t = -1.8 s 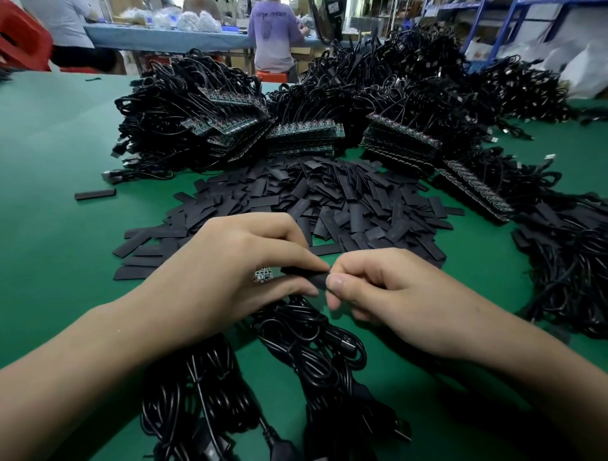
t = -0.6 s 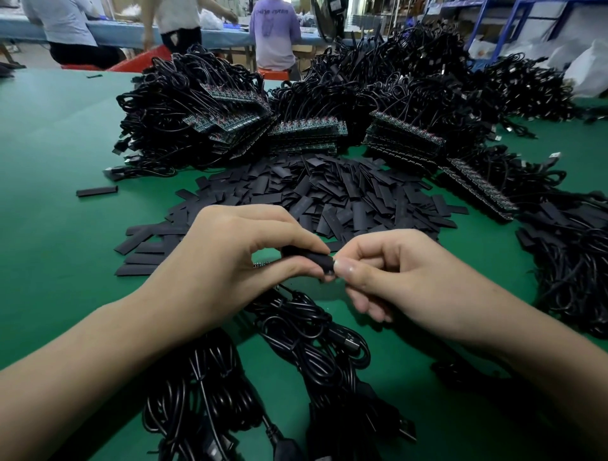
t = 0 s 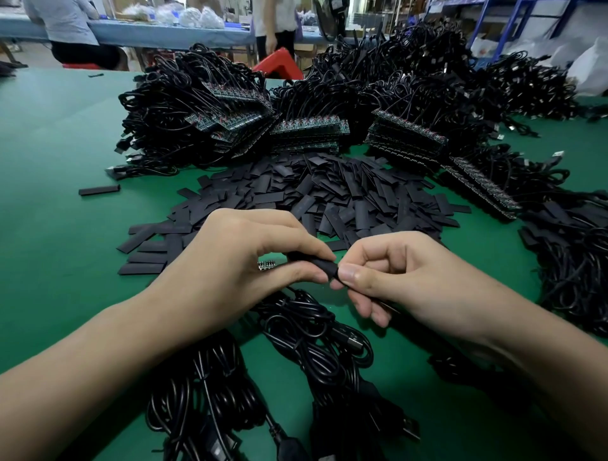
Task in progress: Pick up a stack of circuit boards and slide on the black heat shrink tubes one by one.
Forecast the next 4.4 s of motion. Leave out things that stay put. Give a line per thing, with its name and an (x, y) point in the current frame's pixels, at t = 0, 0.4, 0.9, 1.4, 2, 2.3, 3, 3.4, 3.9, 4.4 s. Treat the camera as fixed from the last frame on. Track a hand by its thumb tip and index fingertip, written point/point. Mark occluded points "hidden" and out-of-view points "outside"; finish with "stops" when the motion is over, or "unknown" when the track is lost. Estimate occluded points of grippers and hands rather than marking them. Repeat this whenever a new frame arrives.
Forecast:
circuit board strip with black USB cables: (277, 333) (277, 333) (277, 333) (277, 333) (277, 333) (277, 333) (277, 333) (277, 333) (238, 338) (245, 334)
black USB cable with small circuit board: (465, 375) (465, 373) (451, 363) (442, 363) (450, 367) (503, 366) (592, 286) hidden hidden hidden
black heat shrink tube: (314, 263) (314, 263) (315, 232) (320, 227) (320, 229) (387, 212) hidden hidden hidden hidden
left hand: (330, 272)/(331, 258) (329, 272)/(334, 257) (322, 244)/(307, 210) (331, 262)/(326, 195) (333, 264)/(326, 203) (322, 229)/(317, 167) (320, 238)/(328, 202) (263, 214)/(256, 223) (270, 285)/(250, 254) (285, 234)/(287, 239)
right hand: (338, 271)/(336, 292) (335, 271)/(338, 291) (334, 265)/(328, 264) (334, 265)/(321, 271) (337, 265)/(325, 277) (405, 231)/(409, 244) (501, 269)/(500, 240) (572, 283)/(540, 239) (381, 245)/(364, 233) (288, 227)/(312, 262)

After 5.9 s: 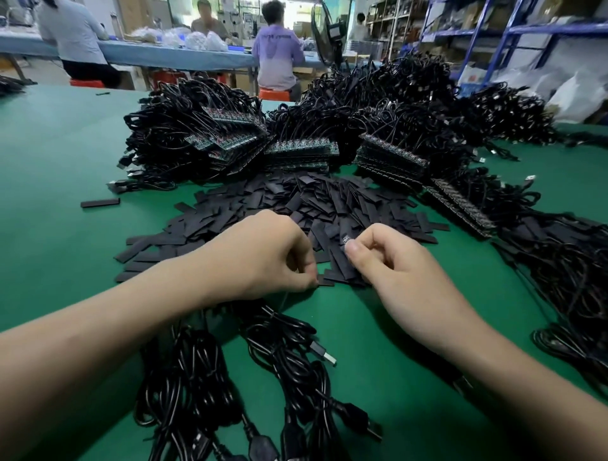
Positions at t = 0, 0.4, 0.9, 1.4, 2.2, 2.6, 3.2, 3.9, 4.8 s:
black USB cable with small circuit board: (427, 347) (429, 359) (418, 354) (414, 349) (414, 349) (415, 349) (418, 355) (405, 336) (395, 326)
black heat shrink tube: (321, 280) (314, 260) (310, 270) (313, 264) (312, 263) (313, 264) (311, 274) (307, 260) (308, 256)
left hand: (317, 278)/(308, 276) (312, 253)/(314, 257) (332, 286)/(331, 265) (325, 280)/(330, 255) (321, 281)/(327, 255) (324, 283)/(329, 257) (327, 287)/(330, 269) (323, 276)/(324, 253) (325, 268)/(327, 248)
right hand: (347, 241)/(361, 267) (337, 255)/(347, 268) (332, 264)/(332, 280) (341, 259)/(339, 289) (343, 257)/(335, 286) (343, 259)/(336, 288) (337, 275)/(327, 293) (339, 269)/(349, 276) (339, 264)/(338, 261)

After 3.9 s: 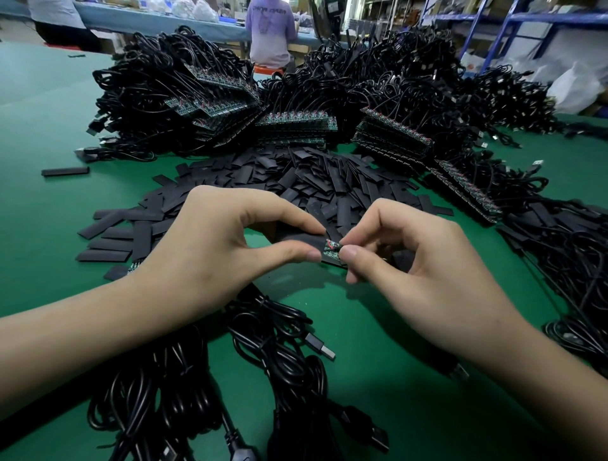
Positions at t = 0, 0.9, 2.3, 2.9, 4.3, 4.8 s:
black USB cable with small circuit board: (413, 328) (403, 315) (396, 305) (359, 309) (356, 322) (379, 336)
black heat shrink tube: (304, 240) (305, 234) (320, 208) (308, 208) (312, 216) (323, 216)
left hand: (322, 258)/(324, 232) (325, 248)/(328, 226) (324, 234)/(323, 175) (321, 244)/(319, 180) (324, 253)/(323, 196) (332, 259)/(336, 197)
right hand: (340, 251)/(352, 259) (342, 245)/(340, 242) (348, 234)/(347, 241) (328, 248)/(323, 252) (319, 247)/(316, 251) (321, 239)/(325, 259)

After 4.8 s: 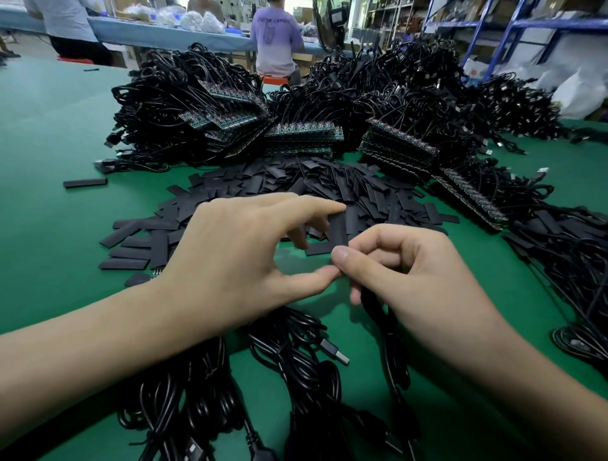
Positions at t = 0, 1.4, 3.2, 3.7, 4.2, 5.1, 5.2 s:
circuit board strip with black USB cables: (214, 350) (216, 326) (215, 318) (208, 306) (188, 318) (197, 326) (197, 326)
black USB cable with small circuit board: (391, 342) (553, 297) stops
black heat shrink tube: (337, 229) (498, 251) stops
black USB cable with small circuit board: hidden (306, 342) (338, 257) (405, 268) (482, 280) (434, 327) (438, 327)
left hand: (343, 267)/(346, 208) (232, 295)/(258, 243) (284, 256)/(289, 254) (274, 207)/(287, 223) (237, 253)/(252, 269) (354, 266)/(365, 260) (356, 246)/(357, 244)
right hand: (332, 248)/(335, 267) (289, 263)/(294, 279) (358, 155)/(355, 194) unknown

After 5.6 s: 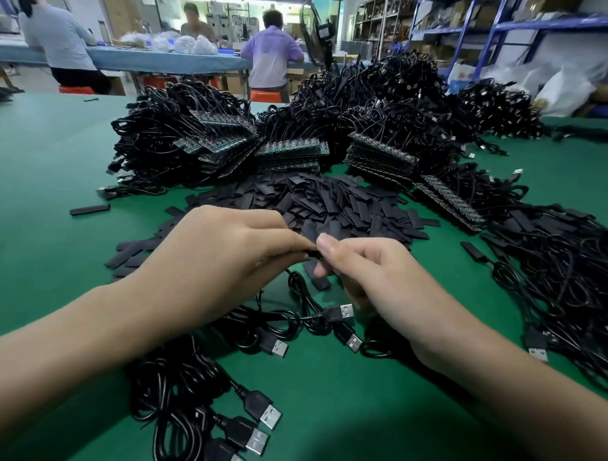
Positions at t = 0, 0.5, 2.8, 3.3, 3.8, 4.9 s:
black USB cable with small circuit board: (399, 342) (392, 344) (357, 302) (357, 302) (357, 301) (341, 311)
black heat shrink tube: (312, 253) (292, 261) (273, 262) stops
left hand: (306, 250)/(310, 248) (303, 273)/(295, 254) (275, 267)/(272, 251) (276, 269)/(275, 251) (282, 266)/(285, 248) (280, 273)/(284, 252)
right hand: (322, 234)/(320, 279) (319, 253)/(310, 276) (308, 267)/(308, 266) unknown

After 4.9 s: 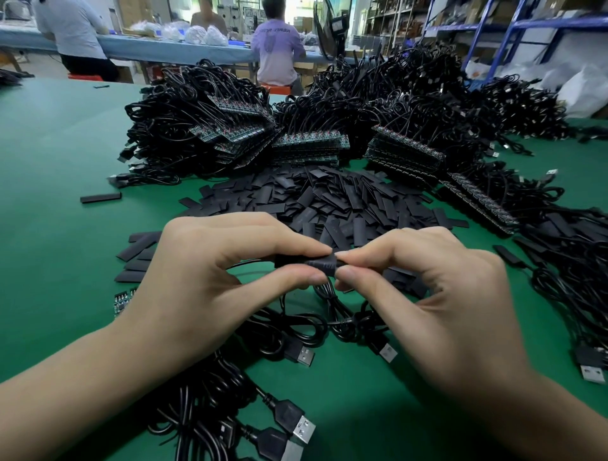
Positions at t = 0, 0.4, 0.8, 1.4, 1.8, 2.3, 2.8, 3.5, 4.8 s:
circuit board strip with black USB cables: (220, 359) (220, 359) (220, 359) (220, 359) (220, 359) (220, 359) (220, 359) (220, 359) (230, 342)
black USB cable with small circuit board: (385, 318) (383, 318) (408, 352) (410, 358) (410, 359) (395, 352) (386, 351) (418, 333) hidden
black heat shrink tube: (310, 263) (318, 252) (312, 252) (307, 258) (312, 262) (305, 232) (307, 229) (321, 218) hidden
left hand: (315, 273)/(319, 250) (318, 248)/(324, 240) (313, 260)/(317, 233) (325, 273)/(327, 257) (324, 270)/(325, 258) (327, 252)/(306, 200) (329, 256)/(312, 187) (321, 245)/(309, 167) (239, 260)/(227, 268)
right hand: (343, 270)/(342, 267) (339, 265)/(335, 266) (340, 268)/(321, 282) (338, 271)/(328, 294) (337, 271)/(325, 292) (339, 267)/(320, 269) (336, 268)/(313, 262) (356, 255)/(341, 249) (337, 230)/(348, 254)

